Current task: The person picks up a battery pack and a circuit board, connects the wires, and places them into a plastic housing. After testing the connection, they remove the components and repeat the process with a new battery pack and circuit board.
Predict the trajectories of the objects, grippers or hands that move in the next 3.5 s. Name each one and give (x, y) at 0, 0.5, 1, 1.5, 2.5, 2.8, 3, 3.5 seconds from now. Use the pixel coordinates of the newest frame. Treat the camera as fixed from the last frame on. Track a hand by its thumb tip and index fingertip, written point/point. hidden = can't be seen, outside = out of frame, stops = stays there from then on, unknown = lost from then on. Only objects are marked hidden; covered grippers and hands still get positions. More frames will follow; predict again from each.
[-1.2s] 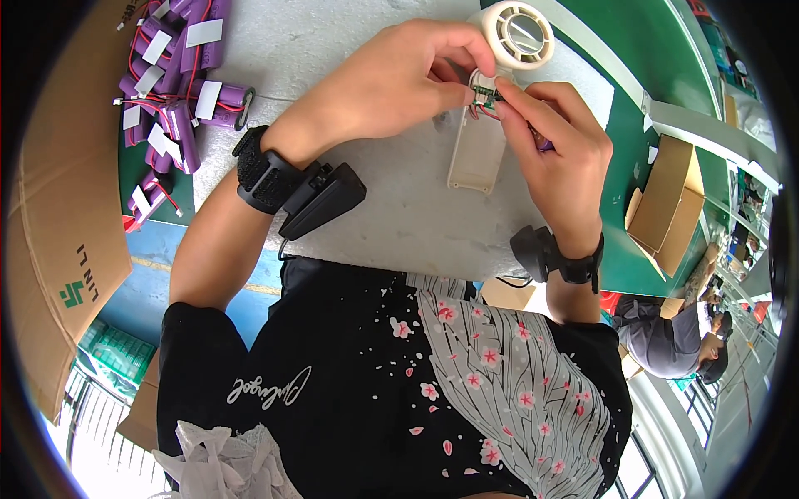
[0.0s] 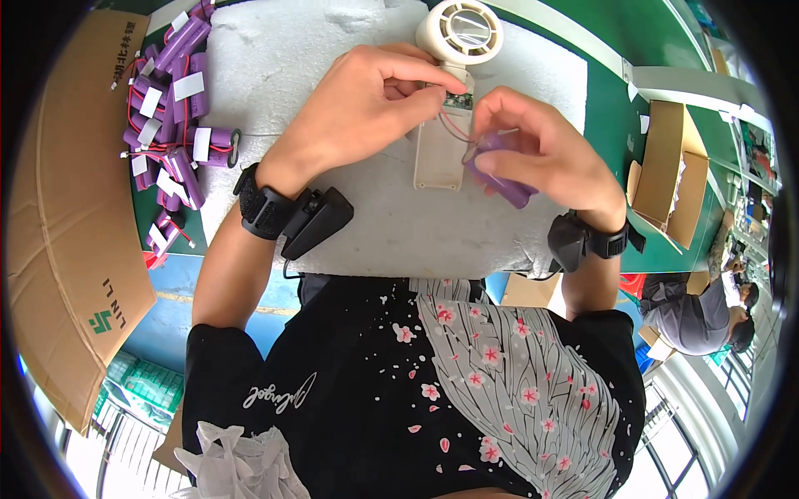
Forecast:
purple battery pack with wires: (502, 167) (503, 141) (504, 129) (509, 100) (450, 137) (446, 134) (445, 134) (444, 128)
white handheld fan housing with circuit board: (452, 97) (437, 77) stops
left hand: (430, 98)/(461, 89) (422, 89)/(448, 66) (423, 99)/(444, 70) (425, 99)/(442, 67) (423, 87)/(443, 63) stops
right hand: (479, 161)/(478, 130) (505, 132)/(467, 86) (532, 195)/(461, 84) (549, 146)/(471, 69) (463, 185)/(445, 100) (458, 171)/(446, 107) (456, 170)/(447, 116) (455, 171)/(449, 124)

